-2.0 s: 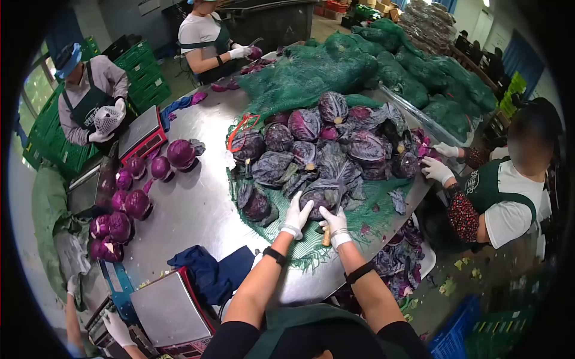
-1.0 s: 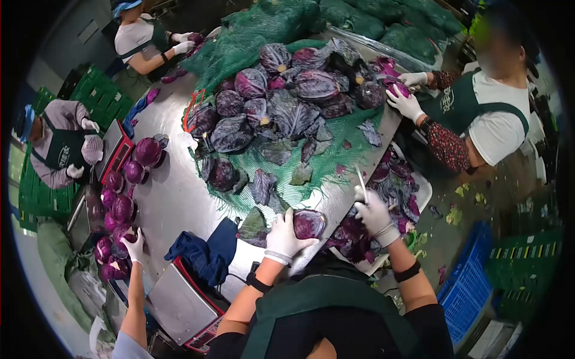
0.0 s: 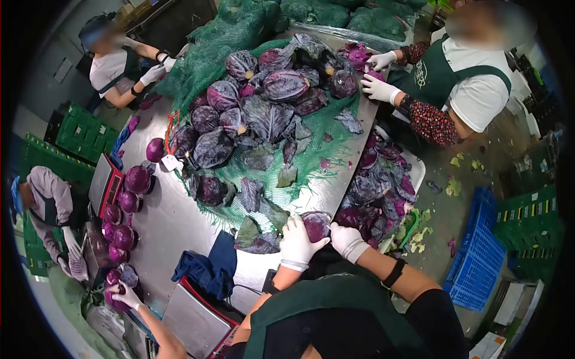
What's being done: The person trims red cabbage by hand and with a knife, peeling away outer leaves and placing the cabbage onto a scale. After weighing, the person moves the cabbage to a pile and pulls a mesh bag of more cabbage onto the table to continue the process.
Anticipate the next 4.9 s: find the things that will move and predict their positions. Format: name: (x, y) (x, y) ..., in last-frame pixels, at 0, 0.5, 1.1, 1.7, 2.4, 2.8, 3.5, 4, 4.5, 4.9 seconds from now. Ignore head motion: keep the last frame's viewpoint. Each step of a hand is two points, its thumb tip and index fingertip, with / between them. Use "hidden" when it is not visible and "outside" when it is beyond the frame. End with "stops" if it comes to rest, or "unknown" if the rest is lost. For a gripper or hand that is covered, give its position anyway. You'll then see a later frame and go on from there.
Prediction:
red cabbage: (314, 227) (296, 239) (298, 240) (304, 238) (288, 249) (304, 232) (301, 234) (311, 226) (308, 233) (306, 232)
knife with wooden handle: (330, 225) (313, 215) (291, 227) (313, 199) (328, 198) (302, 215) (342, 182) hidden hidden hidden
left hand: (325, 239)/(294, 213) (307, 252)/(276, 224) (309, 249)/(284, 222) (309, 255)/(298, 220) (298, 261)/(274, 236) (313, 250)/(298, 214) (304, 254)/(285, 221) (323, 244)/(296, 211) (314, 255)/(295, 220) (313, 251)/(295, 218)
right hand: (332, 233)/(333, 228) (314, 232)/(312, 226) (296, 239)/(292, 214) (314, 211)/(312, 212) (330, 211)/(334, 198) (313, 235)/(313, 216) (343, 201)/(349, 187) (322, 228)/(323, 209) (337, 199)/(340, 203) (334, 226)/(338, 226)

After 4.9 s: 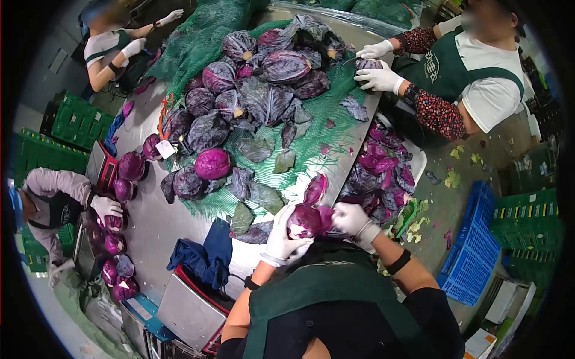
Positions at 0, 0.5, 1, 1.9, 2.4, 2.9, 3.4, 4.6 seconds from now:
red cabbage: (304, 223) (300, 231) (293, 224) (290, 229) (278, 225) (283, 223) (276, 229) (284, 230)
knife with wooden handle: hidden (316, 217) (318, 203) (307, 200) (286, 219) (324, 189) hidden (293, 209)
left hand: (310, 243)/(292, 208) (312, 249)/(284, 221) (293, 244)/(277, 207) (291, 253)/(285, 217) (291, 240)/(265, 217) (288, 234)/(269, 213) (279, 242)/(262, 217) (290, 243)/(271, 218)
right hand: (333, 216)/(336, 217) (315, 225)/(327, 223) (316, 218)/(312, 200) (306, 201)/(303, 208) (290, 233)/(298, 216) (321, 203)/(326, 203) (296, 214)/(305, 204) (299, 216)/(305, 210)

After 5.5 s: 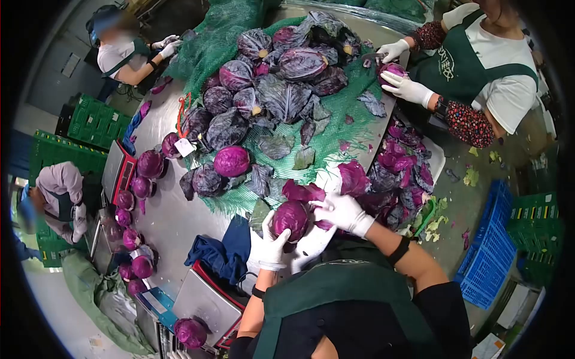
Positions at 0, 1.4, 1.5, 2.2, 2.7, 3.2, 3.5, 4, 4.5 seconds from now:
red cabbage: (290, 221) (302, 208) (311, 209) (310, 219) (307, 218) (318, 214) (311, 212) (291, 206) (295, 220)
knife with wooden handle: (310, 206) (339, 194) (336, 209) (299, 213) (346, 172) (346, 177) (345, 180) (344, 186) (310, 205)
left hand: (290, 231)/(273, 211) (304, 242)/(281, 207) (311, 245)/(283, 206) (318, 237)/(291, 203) (313, 241)/(286, 210) (330, 232)/(299, 201) (324, 231)/(291, 202) (277, 208)/(275, 197) (302, 241)/(279, 205)
right hand: (313, 219)/(324, 216) (330, 192)/(322, 192) (329, 193)/(317, 198) (317, 221)/(316, 213) (345, 174)/(341, 177) (322, 214)/(321, 194) (331, 202)/(339, 192) (332, 197)/(333, 186) (308, 221)/(319, 212)

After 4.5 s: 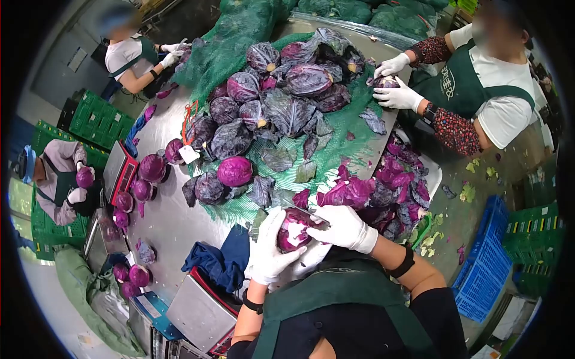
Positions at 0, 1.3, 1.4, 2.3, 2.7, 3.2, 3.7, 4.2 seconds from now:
red cabbage: (295, 231) (130, 239) stops
knife with wooden handle: (313, 215) hidden hidden (288, 107) (319, 112) (343, 142) (337, 180) (330, 214)
bright peeled red cabbage: (234, 171) (229, 174) (232, 172) (154, 261) stops
red cabbage: (290, 115) (290, 115) (290, 115) (279, 106) (296, 118) (299, 158) (309, 224) (311, 223)
left hand: (303, 249)/(282, 214) (242, 191)/(219, 172) (242, 184)/(229, 156) (172, 193)/(154, 192) (274, 125)/(269, 120) (283, 178)/(269, 164) (319, 249)/(292, 218) (319, 239)/(288, 214)
right hand: (310, 230)/(321, 222) (309, 227)/(303, 211) (299, 235)/(290, 215) (275, 126)/(301, 95) (318, 125)/(318, 112) (332, 151)/(328, 140) (357, 174)/(358, 160) (339, 226)/(338, 222)

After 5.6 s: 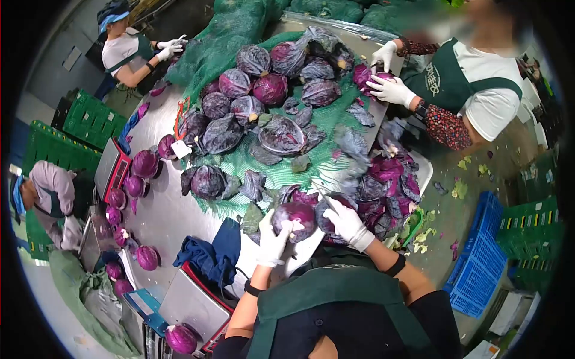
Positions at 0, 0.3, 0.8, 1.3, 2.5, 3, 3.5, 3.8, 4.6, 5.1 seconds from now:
knife with wooden handle: (325, 199) (301, 197) hidden hidden (291, 210) (294, 205) (298, 199) (311, 220) (282, 202) (311, 184)
red cabbage: (294, 221) (286, 211) (292, 209) (280, 218) (290, 205) (265, 225) (271, 217) (279, 221) (282, 196) (288, 198)
left hand: (289, 225)/(272, 213) (296, 227)/(270, 202) (303, 229)/(274, 207) (266, 219)/(271, 226) (312, 231)/(281, 203) (265, 234)/(248, 219) (253, 215)/(268, 204) (287, 250)/(269, 214) (303, 215)/(274, 192) (305, 220)/(276, 194)
right hand: (327, 215)/(327, 197) (309, 216)/(304, 206) (324, 196)/(323, 194) (315, 211)/(309, 195) (302, 220)/(302, 202) (300, 208)/(300, 182) (295, 208)/(287, 196) (307, 212)/(300, 222) (303, 210)/(298, 189) (309, 191)/(309, 167)

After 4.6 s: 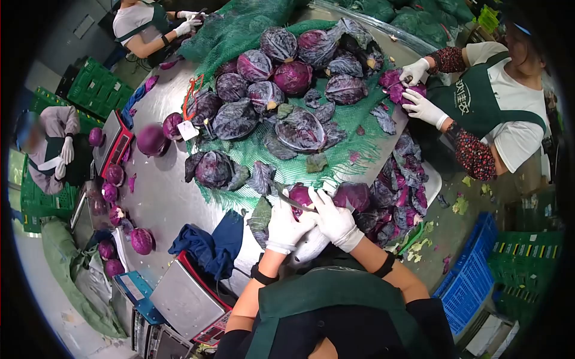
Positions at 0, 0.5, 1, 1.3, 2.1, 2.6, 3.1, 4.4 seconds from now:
knife with wooden handle: (295, 204) (326, 187) (352, 173) (338, 186) (275, 237) (335, 138) (331, 157) (331, 218)
red cabbage: (300, 202) (307, 207) (306, 224) (296, 232) (235, 205) (116, 191) stops
leafy oval red cabbage: (301, 131) (301, 131) (301, 131) (301, 131) (301, 131) (301, 131) (299, 166) (314, 212)
left hand: (316, 220)/(287, 192) (317, 225)/(289, 194) (304, 252)/(289, 211) (303, 250)/(273, 218) (214, 216)/(238, 197) (262, 141)/(261, 132) (302, 194)/(286, 169) (326, 227)/(293, 199)
right hand: (315, 215)/(314, 192) (326, 197)/(329, 171) (350, 190)/(346, 183) (306, 213)/(306, 186) (287, 239)/(280, 227) (323, 144)/(328, 138) (321, 167)/(320, 158) (334, 228)/(338, 225)

